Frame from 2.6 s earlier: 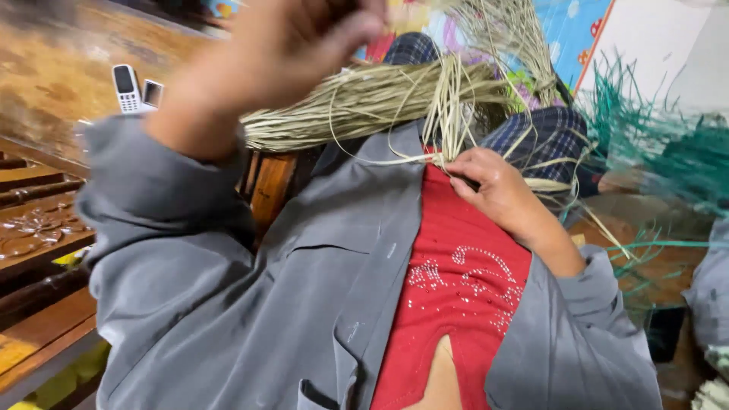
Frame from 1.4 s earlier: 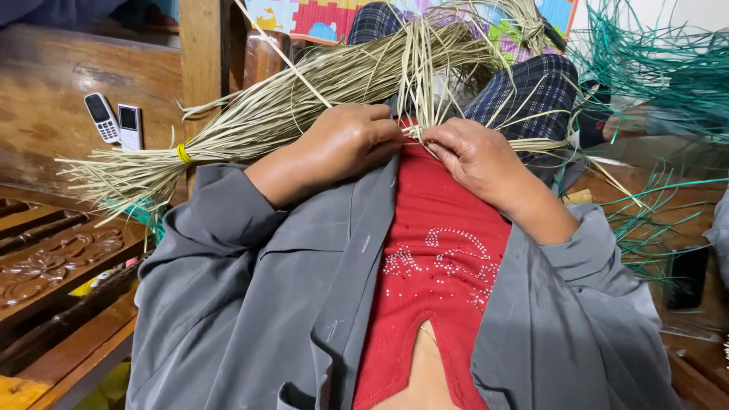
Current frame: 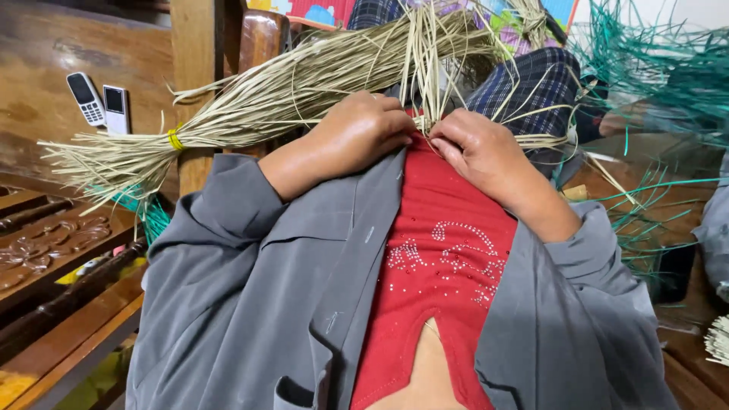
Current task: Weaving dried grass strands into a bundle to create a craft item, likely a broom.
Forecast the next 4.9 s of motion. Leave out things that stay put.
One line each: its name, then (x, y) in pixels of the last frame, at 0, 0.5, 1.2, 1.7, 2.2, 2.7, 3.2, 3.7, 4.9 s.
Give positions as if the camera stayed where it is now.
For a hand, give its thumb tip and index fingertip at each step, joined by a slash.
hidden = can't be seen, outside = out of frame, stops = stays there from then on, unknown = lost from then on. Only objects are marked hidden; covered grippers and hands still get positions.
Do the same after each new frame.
partly woven dried grass piece: (426, 114) (423, 113) (426, 114) (426, 116) (429, 114) (431, 114) (432, 94) (433, 98) (428, 121)
left hand: (406, 141)/(407, 132) (406, 116)/(401, 118) (415, 123)/(415, 124) (419, 125)/(420, 128) (421, 126)/(422, 127) (425, 130)/(427, 132) (423, 128)/(419, 126) (418, 128)/(416, 128) (417, 122)/(415, 129)
right hand: (438, 142)/(437, 137) (437, 143)/(442, 130) (435, 140)/(433, 131) (438, 132)/(428, 123) (440, 123)/(426, 113) (431, 124)/(423, 107) (433, 127)/(429, 108) (430, 135)/(426, 121) (431, 149)/(439, 140)

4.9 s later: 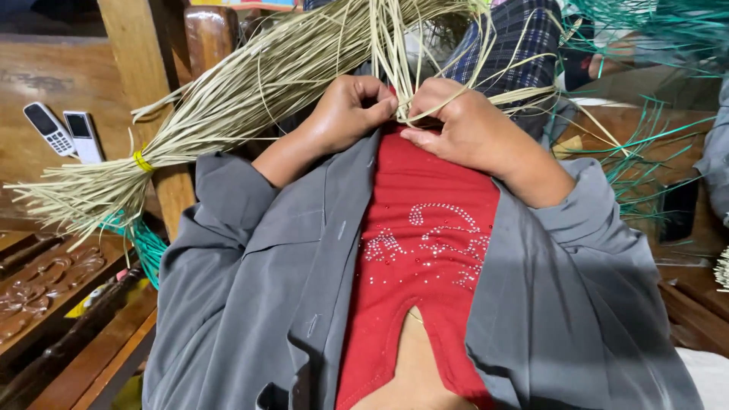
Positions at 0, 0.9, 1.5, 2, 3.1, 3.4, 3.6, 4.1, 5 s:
right hand: (409, 133)/(416, 122) (412, 106)/(401, 96) (427, 89)/(428, 82) (412, 96)/(419, 97) (541, 152)/(536, 134) (426, 110)/(415, 93) (419, 105)/(420, 99) (416, 129)/(415, 127) (413, 135)/(405, 130)

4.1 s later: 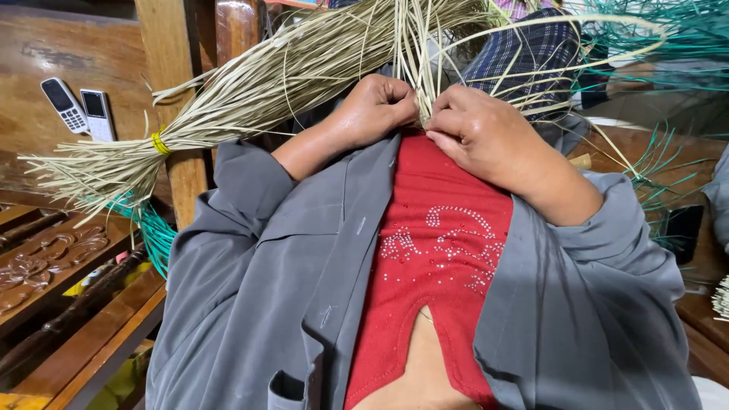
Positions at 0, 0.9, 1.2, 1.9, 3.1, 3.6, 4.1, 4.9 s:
left hand: (413, 109)/(405, 125) (416, 104)/(400, 124) (417, 103)/(397, 126) (416, 103)/(395, 124) (425, 111)/(416, 122) (422, 111)/(413, 123) (418, 107)/(411, 119) (419, 105)/(413, 110)
right hand: (435, 133)/(434, 131) (431, 139)/(423, 133) (437, 138)/(434, 109) (432, 133)/(441, 123) (427, 146)/(421, 139) (444, 142)/(435, 125) (441, 142)/(430, 124) (431, 158)/(415, 140)

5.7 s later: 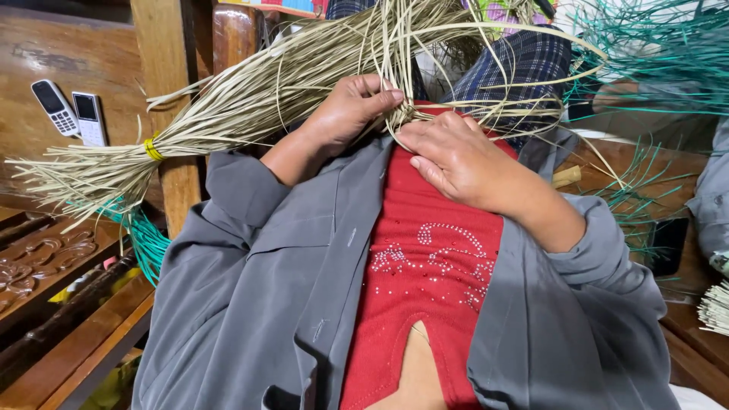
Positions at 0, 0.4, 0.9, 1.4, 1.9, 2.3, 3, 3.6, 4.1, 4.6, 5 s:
partly woven dried grass piece: (402, 112) (402, 111) (404, 110) (404, 111) (404, 111) (405, 111) (410, 114) (413, 113) (429, 94) stops
left hand: (396, 99)/(398, 101) (395, 98)/(397, 100) (396, 96)/(398, 100) (397, 97)/(397, 102) (397, 96)/(397, 104) (397, 94)/(396, 106) (406, 121)/(407, 119) (404, 114)/(408, 114) (421, 91)/(419, 97) (419, 96)/(417, 100) (418, 92)/(413, 106)
right hand: (417, 163)/(401, 136) (419, 162)/(404, 138) (422, 159)/(409, 134) (425, 153)/(417, 127) (426, 155)/(417, 133) (428, 155)/(417, 134) (427, 156)/(416, 137) (432, 149)/(425, 129) (440, 131)/(438, 109) (430, 124)/(439, 89) (430, 121)/(432, 97)

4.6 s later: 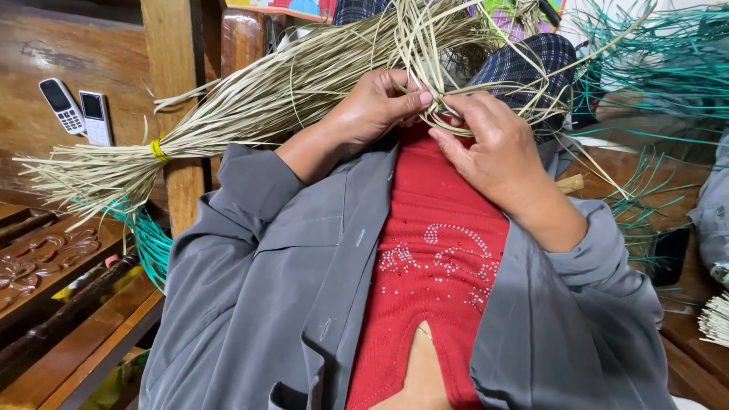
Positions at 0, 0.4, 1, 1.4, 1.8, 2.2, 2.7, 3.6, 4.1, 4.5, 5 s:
partly woven dried grass piece: (436, 100) (434, 102) (426, 103) (419, 109) (421, 112) (420, 112) (421, 111) (421, 107) stops
left hand: (427, 101)/(424, 105) (426, 97)/(420, 111) (418, 83)/(406, 110) (402, 47)/(391, 63) (402, 96)/(400, 99) (400, 119)/(402, 122) (399, 119)/(402, 118) (401, 113)/(394, 105) (404, 108)/(394, 102) (400, 107)/(397, 97) (398, 108)/(401, 109)
right hand: (438, 130)/(448, 95) (438, 126)/(441, 103) (439, 128)/(438, 107) (436, 131)/(434, 113) (438, 131)/(435, 114) (437, 132)/(434, 114) (437, 132)/(435, 113) stops

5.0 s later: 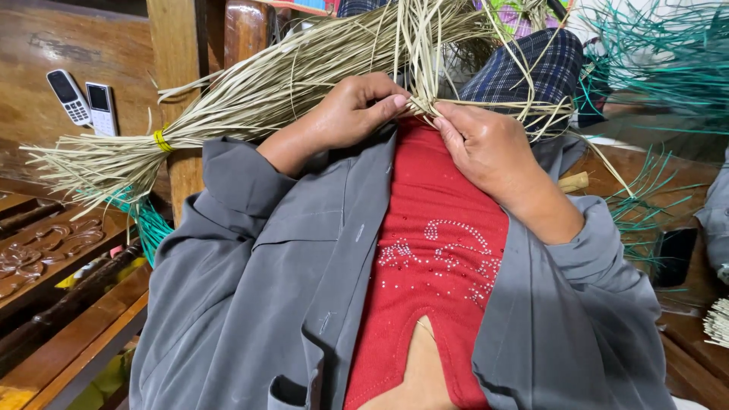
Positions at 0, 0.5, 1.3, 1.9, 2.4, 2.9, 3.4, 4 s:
partly woven dried grass piece: (423, 101) (429, 95) (436, 94) (446, 107) (436, 105) (434, 103) (430, 107) (443, 139)
left hand: (401, 105)/(404, 106) (425, 93)/(420, 106) (428, 91)/(422, 98) (439, 118)/(438, 118) (435, 119)/(437, 117) (436, 121)/(441, 117) (433, 123)/(437, 119) (431, 132)/(432, 115)
right hand: (442, 121)/(438, 105) (440, 114)/(437, 90) (677, 133)/(672, 113) (465, 60)/(451, 48) (463, 53)/(455, 41) (441, 94)/(446, 89) (440, 103)/(437, 98) (396, 101)/(395, 98)

